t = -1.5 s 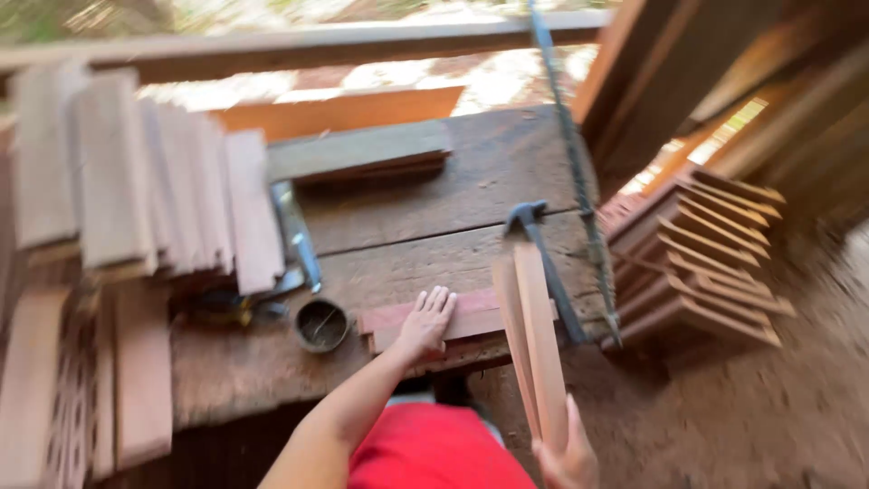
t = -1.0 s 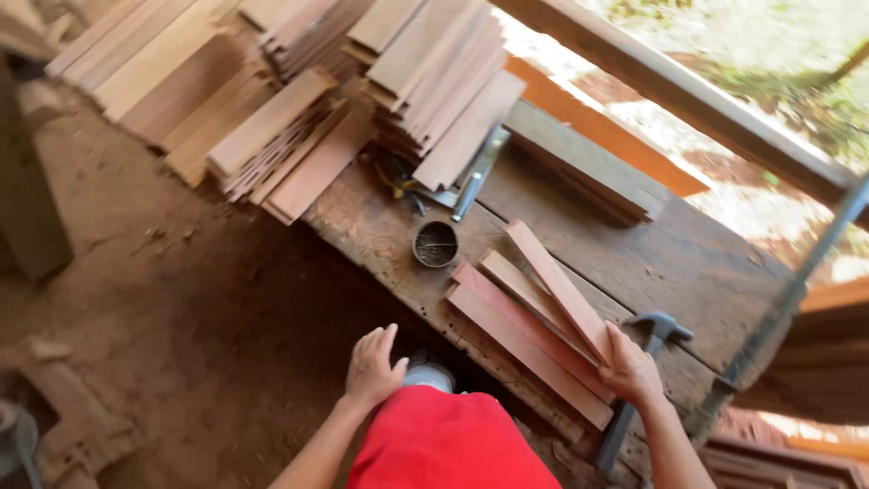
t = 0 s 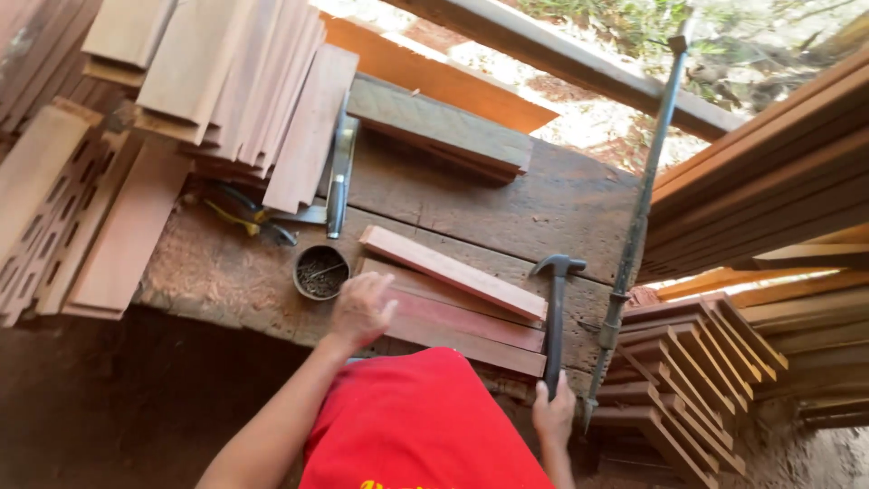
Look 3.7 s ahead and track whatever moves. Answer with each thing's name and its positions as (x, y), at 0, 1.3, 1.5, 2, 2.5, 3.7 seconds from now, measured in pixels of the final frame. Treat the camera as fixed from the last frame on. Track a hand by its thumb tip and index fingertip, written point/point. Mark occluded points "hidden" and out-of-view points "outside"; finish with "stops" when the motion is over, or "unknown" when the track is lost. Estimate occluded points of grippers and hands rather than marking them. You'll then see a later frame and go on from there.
pale pink wooden slat: (454, 273) (454, 273) (454, 273) (462, 288) (462, 276) (473, 267)
dark claw hammer: (555, 326) (575, 294) stops
chisel with black handle: (339, 183) (351, 157) (380, 176) (555, 439) (550, 427) (564, 414)
left hand: (392, 300)/(392, 278) (352, 211)/(337, 173) (382, 225)/(383, 192) (474, 313)/(474, 286) (469, 285)/(473, 273) (484, 263)/(478, 260)
right hand: (545, 386)/(566, 372) (513, 363)/(524, 353) (518, 359)/(525, 348) (528, 432)/(535, 425) (518, 457)/(528, 435) (520, 443)/(531, 426)

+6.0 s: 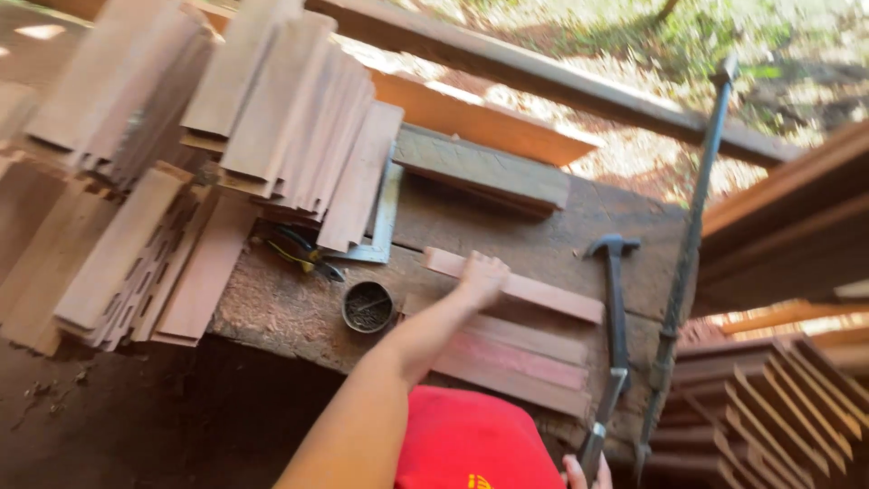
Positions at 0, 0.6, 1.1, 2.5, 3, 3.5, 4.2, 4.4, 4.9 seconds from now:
tan wooden slat: (502, 331) (496, 324) (507, 321) (559, 374) (558, 375) (529, 359) (500, 323) stops
chisel with black handle: (600, 425) (599, 441) (603, 451) (599, 441) (599, 442) (594, 443) (607, 465) (608, 446) (613, 414)
left hand: (495, 282)/(497, 276) (498, 341)/(492, 313) (512, 333)/(507, 319) (515, 391)/(529, 403) (512, 383)/(540, 390) (518, 372)/(533, 367) (501, 326)/(517, 309) (510, 322)/(520, 309) (537, 342)/(549, 319)
right hand: (573, 464)/(588, 444) (567, 471)/(576, 457) (572, 476)/(588, 460) (563, 467)/(587, 455) (559, 468)/(587, 457) (557, 468)/(580, 455) outside/(588, 479) (586, 485)/(596, 464) (605, 443)/(601, 408)

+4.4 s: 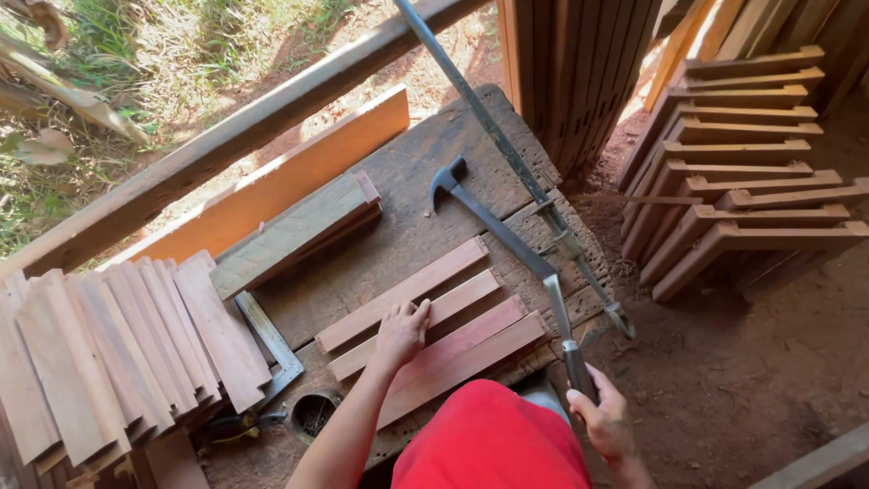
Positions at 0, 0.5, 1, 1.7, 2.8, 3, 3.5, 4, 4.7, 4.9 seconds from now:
dark claw hammer: (494, 224) (494, 224) (498, 223) (513, 250) (627, 380) (622, 356) (617, 343) (566, 322) (565, 327) (549, 281)
chisel with black handle: (569, 344) (538, 324) (347, 334) (366, 308) (502, 270) (498, 263) (502, 265) (478, 276) (431, 298) (405, 325)
left hand: (427, 319)/(427, 300) (452, 318)/(443, 292) (376, 327)/(365, 322) (403, 286)/(386, 288) (529, 272)/(515, 276) (532, 265)/(518, 271) (531, 268)/(519, 272) (528, 267)/(513, 265) (461, 291)/(453, 296) (425, 321)/(413, 330)
right hand: (573, 395)/(575, 364) (545, 356)/(528, 327) (529, 263)/(526, 237) (517, 305)/(527, 295) (607, 378)/(602, 362) (599, 354)/(595, 338) (594, 345)/(588, 317) (543, 317)/(548, 275) (561, 336)/(560, 319) (542, 286)/(541, 274)

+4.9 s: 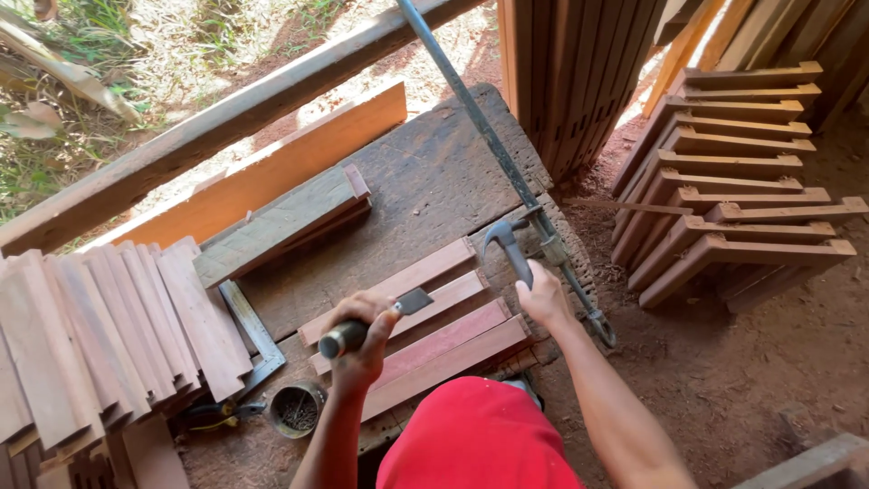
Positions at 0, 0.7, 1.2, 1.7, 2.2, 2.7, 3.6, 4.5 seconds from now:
tan wooden slat: (411, 315) (411, 315) (399, 320) (398, 317) (397, 317) (401, 318) (401, 317) (318, 268)
chisel with black handle: (373, 322) (567, 338) (535, 341) (519, 338) (515, 335) (507, 317) (512, 320) (600, 352)
left hand: (394, 318)/(381, 327) (453, 361)/(451, 317) (409, 327)/(411, 300) (409, 324)/(410, 297) (410, 325)/(413, 297) (413, 329)/(414, 300) (413, 329)/(414, 300) (300, 277)/(324, 267)
right hand: (523, 284)/(523, 271) (544, 338)/(546, 319) (527, 359)/(537, 330) (525, 373)/(531, 338) (520, 365)/(526, 336) (506, 344)/(512, 321) (511, 351)/(516, 324) (597, 392)/(613, 360)

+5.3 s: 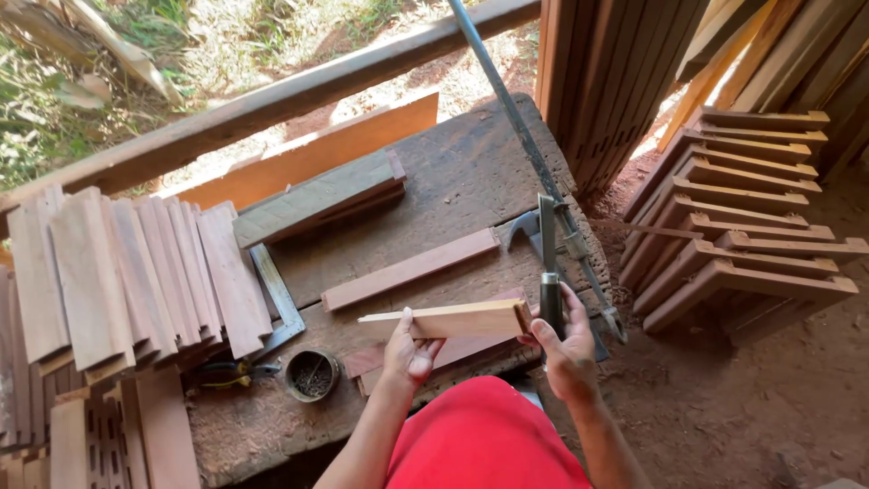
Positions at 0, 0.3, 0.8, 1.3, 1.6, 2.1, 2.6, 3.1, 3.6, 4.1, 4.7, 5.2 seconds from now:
tan wooden slat: (445, 321) (453, 319) (445, 308) (463, 307) (467, 308) (450, 311) (378, 253) (427, 271) (437, 266) (439, 307) (423, 296) (423, 296)
reddish-pink wooden slat: (373, 357) (373, 357) (373, 357) (373, 357) (373, 357) (373, 357) (373, 357) (373, 357) (373, 357) (373, 357) (415, 322) (419, 336)
chisel with black handle: (550, 277) (550, 273) (551, 270) (619, 328) (631, 349) (633, 351) (636, 359) (646, 377) (644, 381) (637, 384) (622, 379) (611, 369)
left hand: (404, 312)/(423, 317) (416, 311)/(431, 323) (480, 320)/(476, 292) (477, 315)/(492, 277) (488, 298)/(503, 278) (501, 299)/(505, 287) (426, 306)/(422, 300) (419, 319)/(433, 313) (432, 310)/(423, 296) (417, 329)/(408, 310) (458, 353)/(432, 312) (455, 333)/(432, 322)
right hand: (538, 324)/(557, 283) (539, 315)/(562, 279) (537, 314)/(564, 279) (593, 364)/(622, 337) (607, 381)/(629, 363) (609, 381)/(635, 361) (612, 386)/(634, 367) (626, 399)/(641, 386) (627, 402)/(632, 390) (619, 401)/(628, 392) (597, 400)/(617, 385) (588, 392)/(613, 377)

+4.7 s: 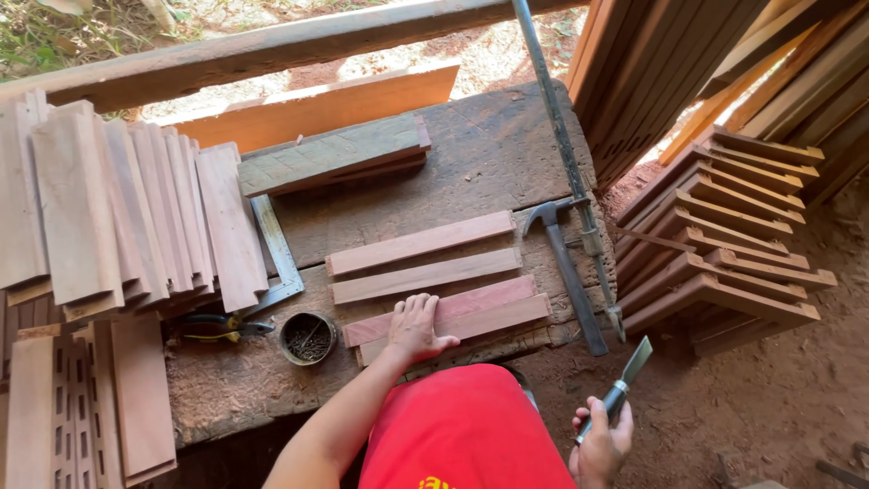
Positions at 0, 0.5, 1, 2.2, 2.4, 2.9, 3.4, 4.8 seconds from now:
reddish-pink wooden slat: (440, 310) (434, 320) (488, 371) (442, 378) stops
chisel with black handle: (621, 386) (611, 375) (609, 369) (562, 410) (560, 404) (560, 398) (548, 388) (552, 391)
left hand: (456, 340)/(434, 296) (455, 320)/(432, 306) (451, 360)/(436, 374) (437, 389)/(432, 376) (433, 388)/(428, 372) (428, 389)/(424, 373) stops
right hand: (594, 403)/(613, 390) (588, 395)/(610, 382) (578, 396)/(586, 378) (570, 452)/(575, 425) (570, 443)/(573, 417) (571, 432)/(570, 406) (555, 420)/(557, 395) (561, 420)/(559, 397)

